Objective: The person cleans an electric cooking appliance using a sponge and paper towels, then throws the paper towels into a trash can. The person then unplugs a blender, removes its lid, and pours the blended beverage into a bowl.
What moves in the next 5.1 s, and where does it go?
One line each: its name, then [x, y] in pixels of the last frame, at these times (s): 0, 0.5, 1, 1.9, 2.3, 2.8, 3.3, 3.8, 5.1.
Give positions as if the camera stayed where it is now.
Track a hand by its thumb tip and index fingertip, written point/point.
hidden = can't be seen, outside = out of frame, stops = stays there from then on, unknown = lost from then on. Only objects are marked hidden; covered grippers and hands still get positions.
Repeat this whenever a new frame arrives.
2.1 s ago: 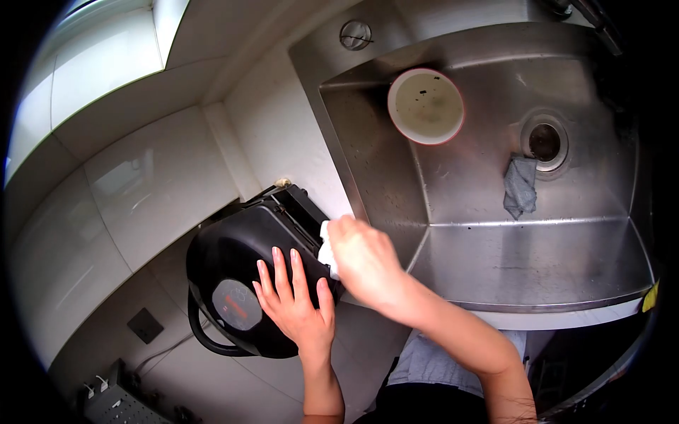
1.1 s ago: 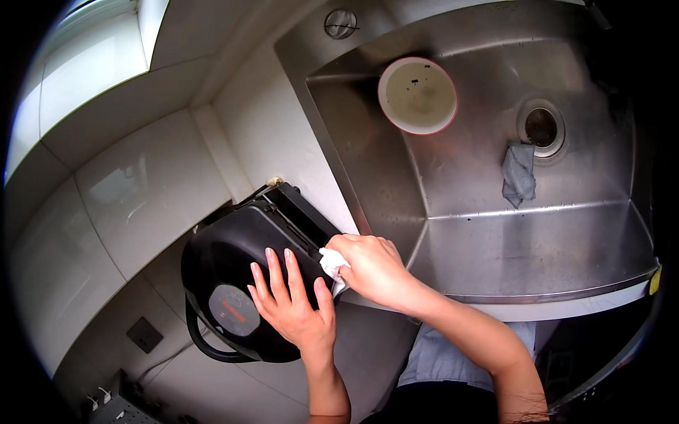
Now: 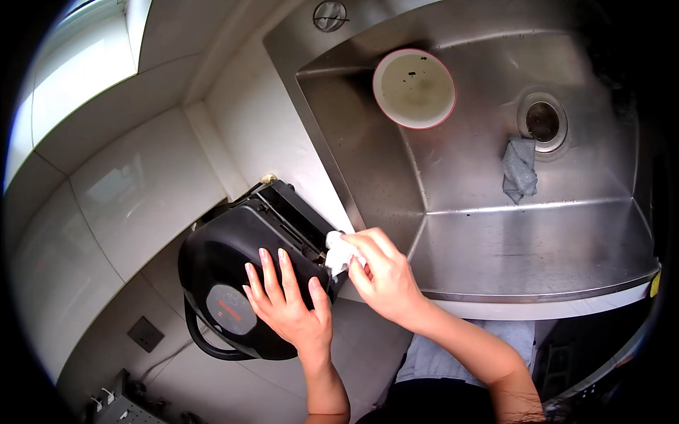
crumpled white paper towel: [339, 252] [313, 252] [316, 250] [263, 204] [279, 162] [249, 190] [251, 191] [265, 206] [332, 262]
left hand: [311, 278]/[281, 252] [311, 278]/[281, 253] [311, 279]/[281, 252] [312, 279]/[282, 255] [313, 281]/[282, 257] [313, 282]/[282, 262] [297, 288]/[267, 265] [296, 276]/[271, 254] unknown
right hand: [354, 258]/[347, 241] [313, 257]/[327, 246] [315, 255]/[328, 247] [269, 206]/[267, 196] [287, 169]/[286, 161] [253, 185]/[257, 177] [264, 198]/[258, 189] [280, 211]/[275, 204] [346, 264]/[339, 255]

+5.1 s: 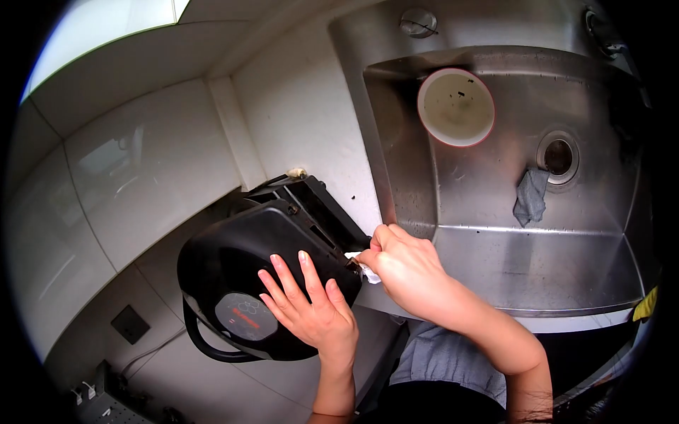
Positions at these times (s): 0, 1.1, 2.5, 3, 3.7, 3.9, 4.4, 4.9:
crumpled white paper towel: [365, 268] [405, 217] [323, 227] [296, 188] [269, 202] [281, 191] [323, 217] [367, 263]
right hand: [380, 271]/[373, 262] [412, 221]/[416, 207] [332, 223]/[338, 218] [311, 191]/[312, 188] [272, 193]/[270, 194] [288, 182]/[284, 183] [329, 213]/[323, 212] [379, 258]/[375, 255]

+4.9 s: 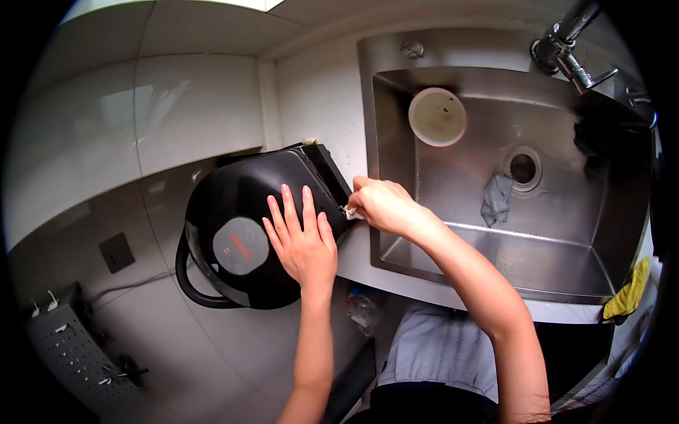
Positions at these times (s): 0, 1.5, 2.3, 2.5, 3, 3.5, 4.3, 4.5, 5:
crumpled white paper towel: [352, 213] [402, 238] [326, 133] [345, 166] [365, 197] [362, 241] [407, 286] [470, 298] [584, 306]
left hand: [319, 215]/[305, 189] [401, 253]/[394, 233] [336, 285]/[358, 283] [320, 296]/[340, 293] [315, 305]/[329, 303] [310, 311]/[322, 309] [320, 330]/[333, 328] [332, 332]/[344, 330] [364, 338]/[377, 337]
right hand: [362, 210]/[359, 209] [414, 230]/[407, 222] [336, 135]/[333, 131] [352, 164]/[345, 163] [371, 202]/[360, 195] [371, 245]/[368, 240] [417, 295]/[414, 289] [475, 308]/[474, 303] [580, 312]/[586, 304]

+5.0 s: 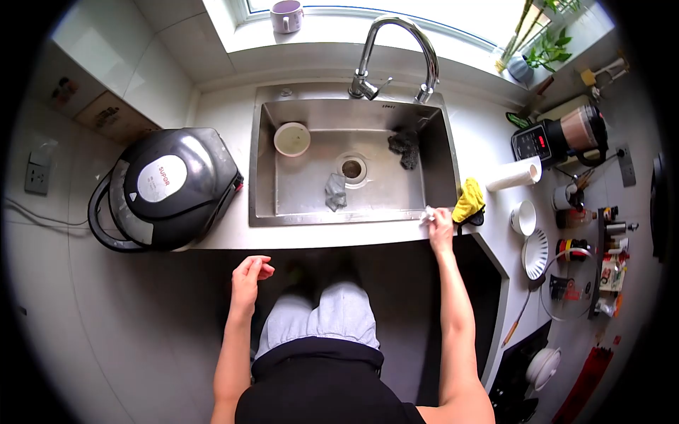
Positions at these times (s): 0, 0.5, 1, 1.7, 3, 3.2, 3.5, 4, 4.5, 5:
crumpled white paper towel: [429, 214] [300, 217] [374, 206] [318, 205] [431, 98] [427, 115] [406, 118] [367, 124] [258, 335] [230, 393]
left hand: [258, 258]/[269, 260] [262, 272]/[272, 269] [290, 258]/[300, 256] [312, 240]/[321, 239] [393, 198]/[389, 206] [391, 198]/[387, 204] [383, 196]/[379, 201] [360, 205]/[359, 207] [268, 358]/[273, 351] outside/[278, 421]
right hand: [430, 221]/[429, 210] [306, 221]/[304, 217] [378, 213]/[378, 203] [340, 203]/[339, 197] [438, 99]/[434, 91] [432, 114]/[428, 104] [395, 89]/[396, 82] [368, 127]/[363, 120] [252, 345]/[258, 340] [236, 392]/[231, 385]

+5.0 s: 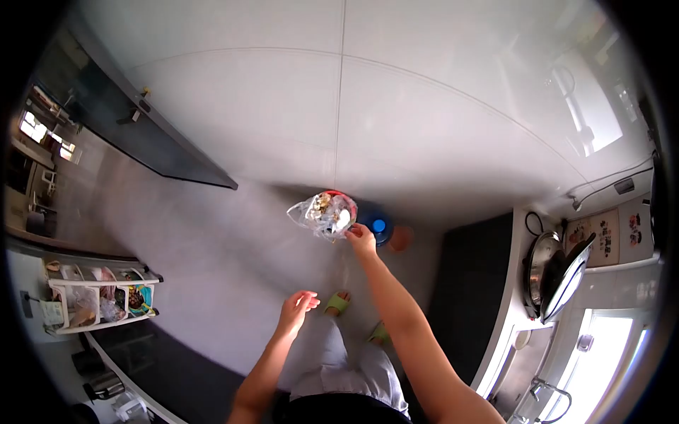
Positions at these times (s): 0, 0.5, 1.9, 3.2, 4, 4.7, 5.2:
yellow and black cloth: outside outside outside [561, 394] [634, 286] hidden hidden
left hand: [310, 293]/[316, 296] [389, 306]/[389, 308] outside [574, 395]/[569, 396] [647, 252]/[640, 260] [649, 238]/[645, 241] [648, 250]/[640, 260]
right hand: [347, 233]/[353, 227] [431, 298]/[424, 295] outside [569, 391]/[570, 393] unknown

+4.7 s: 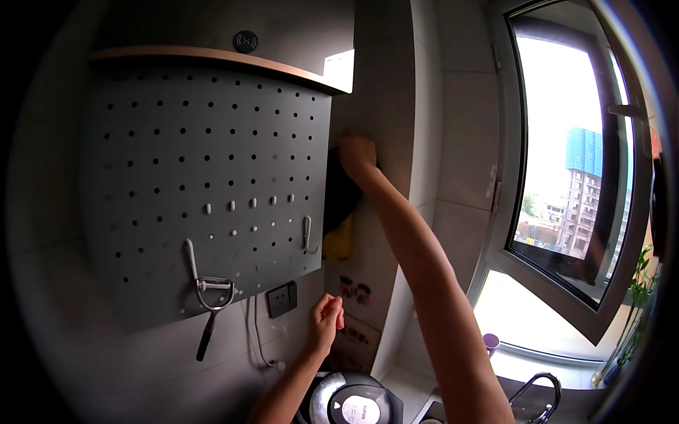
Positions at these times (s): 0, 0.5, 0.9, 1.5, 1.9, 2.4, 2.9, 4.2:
yellow and black cloth: [339, 201] [344, 228] [338, 219] hidden hidden hidden hidden hidden
left hand: [342, 299]/[340, 311] [349, 314]/[352, 339] [355, 367]/[338, 377] unknown
right hand: [338, 147]/[340, 148] [340, 178]/[341, 165] [348, 251]/[343, 224] unknown

